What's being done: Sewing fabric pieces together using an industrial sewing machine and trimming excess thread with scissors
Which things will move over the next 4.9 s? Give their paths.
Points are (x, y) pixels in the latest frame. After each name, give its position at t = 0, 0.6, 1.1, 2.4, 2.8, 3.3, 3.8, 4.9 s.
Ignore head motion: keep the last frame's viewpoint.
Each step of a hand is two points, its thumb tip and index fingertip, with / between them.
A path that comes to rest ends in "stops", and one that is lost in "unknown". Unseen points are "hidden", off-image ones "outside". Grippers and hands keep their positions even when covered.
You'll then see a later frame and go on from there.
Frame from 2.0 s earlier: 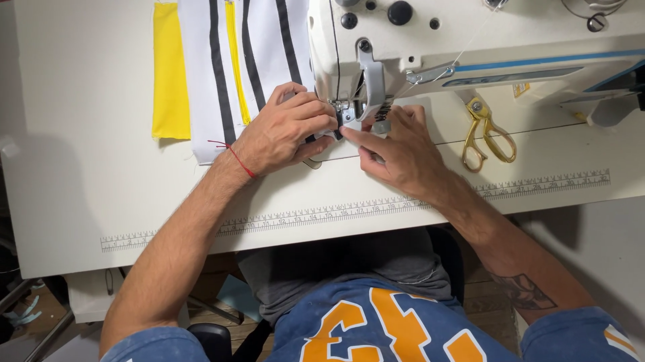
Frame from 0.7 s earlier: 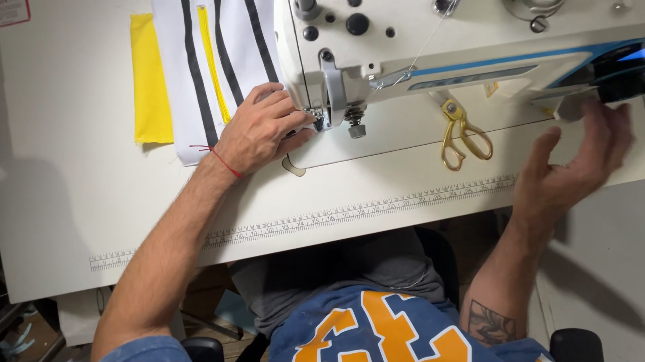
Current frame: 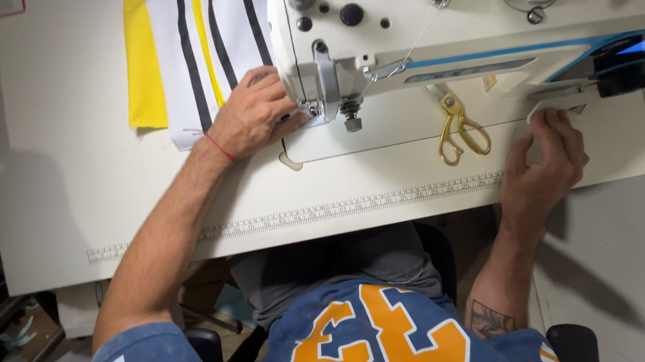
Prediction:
white black-striped fabric panel with yellow zipper and lining: (210, 58) (214, 53) (201, 60) (230, 186) (234, 191) (230, 197) (202, 237) (97, 159)
gold-handled scissors: (457, 115) (456, 114) (461, 149) (462, 130) stops
left hand: (307, 115)/(306, 104) (305, 117)/(305, 104) (289, 125)/(288, 111) (226, 129)/(270, 126) (205, 79)/(226, 77) (25, 120)/(54, 116) (62, 219)/(57, 208) (236, 193)/(232, 168)
right hand: (531, 136)/(534, 113) (455, 153)/(478, 124) (473, 173)/(495, 129) (424, 160)/(415, 152) (306, 205)/(319, 207) (295, 201)/(294, 173) (219, 221)/(227, 213) (252, 201)/(258, 206)

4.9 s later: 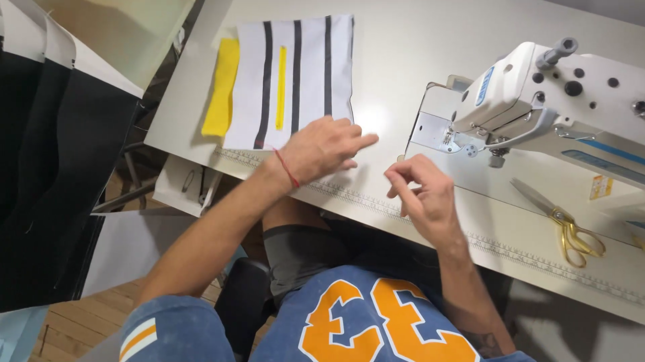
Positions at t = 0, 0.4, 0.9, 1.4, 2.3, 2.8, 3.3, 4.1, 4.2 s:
white black-striped fabric panel with yellow zipper and lining: (286, 86) (277, 91) (256, 94) (250, 102) (241, 101) (241, 101) (261, 103) (317, 189) (316, 191)
gold-handled scissors: (563, 220) (563, 220) (557, 215) (317, 256) (364, 228) (445, 212) (529, 196) stops
left hand: (356, 164)/(368, 145) (322, 167)/(320, 174) (240, 191)/(242, 188) (214, 196)/(219, 195) (182, 227)/(191, 226) (179, 189)/(169, 204) (256, 159)/(255, 149) (327, 156)/(299, 136) (329, 165)/(301, 141)
right hand: (389, 174)/(387, 180) (539, 222)/(548, 224) (562, 246)/(569, 231) (317, 275)/(316, 285) (334, 251)/(332, 238) unknown

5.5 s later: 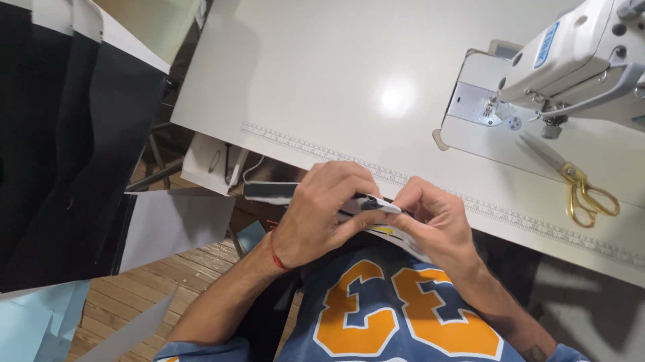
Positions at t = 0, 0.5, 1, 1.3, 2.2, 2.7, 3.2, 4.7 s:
white black-striped fabric panel with yellow zipper and lining: (365, 211) (375, 215) (371, 219) (361, 218) (369, 226) (370, 230) (365, 159) (389, 134)
left hand: (384, 215)/(378, 196) (397, 236)/(371, 180) (369, 197)/(369, 196) (400, 243)/(378, 186) (392, 208)/(389, 198) (409, 195)/(412, 183) (481, 134)/(481, 120) (485, 97)/(481, 90)
right hand: (381, 217)/(388, 212) (408, 208)/(412, 208) (423, 194)/(423, 197) (396, 212)/(399, 209) (382, 217)/(394, 219) (402, 212)/(401, 213) (453, 156)/(458, 165) (478, 140)/(487, 124)

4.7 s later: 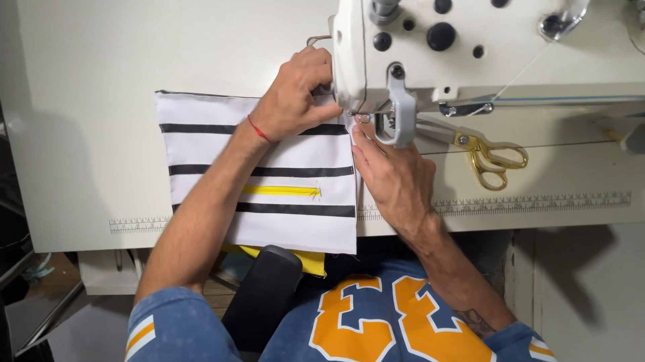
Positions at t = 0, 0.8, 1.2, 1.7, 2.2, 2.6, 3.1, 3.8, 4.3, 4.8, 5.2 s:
left hand: (341, 99)/(332, 95) (359, 98)/(336, 90) (355, 99)/(336, 90) (349, 148)/(361, 140) (344, 152)/(355, 146) (346, 159)/(352, 147) (349, 157)/(355, 145) (351, 160)/(357, 147) (349, 165)/(358, 149) (351, 156)/(359, 144) (350, 149)/(355, 142)
right hand: (357, 147)/(356, 128) (352, 132)/(354, 130) (355, 136)/(350, 128) (359, 160)/(357, 148) (348, 174)/(358, 146) (353, 177)/(356, 155) (357, 178)/(357, 160) (574, 188)/(622, 162) (576, 173)/(610, 154) (368, 172)/(368, 151) (362, 172)/(353, 155)

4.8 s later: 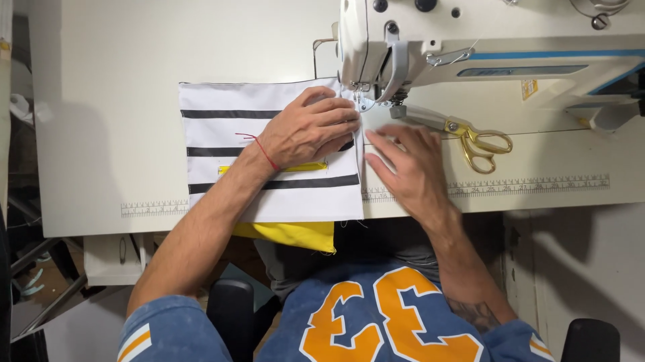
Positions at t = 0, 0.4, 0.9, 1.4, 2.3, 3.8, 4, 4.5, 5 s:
white black-striped fabric panel with yellow zipper and lining: (274, 158) (274, 155) (270, 151) (268, 137) (266, 126) (269, 137) (271, 134) (271, 136) (268, 126)
left hand: (352, 137)/(360, 128) (351, 132)/(356, 127) (349, 130)/(355, 124) (349, 114)/(351, 109) (334, 145)/(340, 145) (329, 168)/(355, 155) (333, 166)/(348, 160) (341, 165)/(358, 147) (349, 150)/(348, 147)
right hand: (368, 152)/(368, 133) (363, 153)/(354, 138) (363, 154)/(354, 135) (362, 140)/(353, 118) (348, 176)/(360, 162) (359, 187)/(355, 186) (359, 185)/(356, 181) (359, 179)/(361, 187) (348, 181)/(352, 192)

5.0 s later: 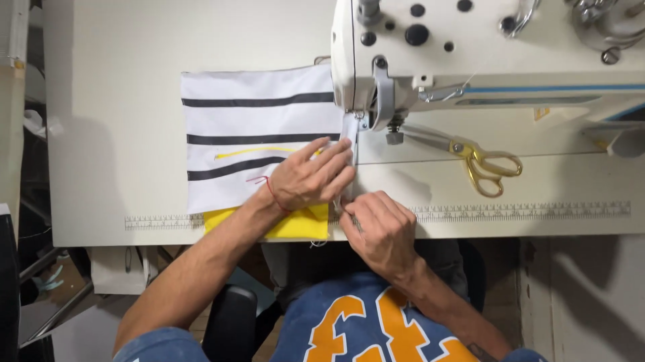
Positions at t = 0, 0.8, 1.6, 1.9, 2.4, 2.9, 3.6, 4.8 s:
white black-striped fabric panel with yellow zipper and lining: (266, 148) (270, 148) (266, 145) (268, 151) (267, 146) (265, 135) stops
left hand: (348, 172)/(348, 168) (349, 207)/(356, 171) (354, 199)/(356, 157) (359, 200)/(358, 155) (357, 192)/(360, 149) (359, 180)/(360, 138) (349, 204)/(360, 165) (334, 172)/(350, 171)
right hand: (346, 204)/(351, 216) (369, 183)/(370, 172) (355, 178)/(356, 161) (358, 178)/(358, 166) (357, 171)/(362, 166) (355, 161)/(357, 147) (367, 178)/(365, 158) (355, 187)/(355, 187)

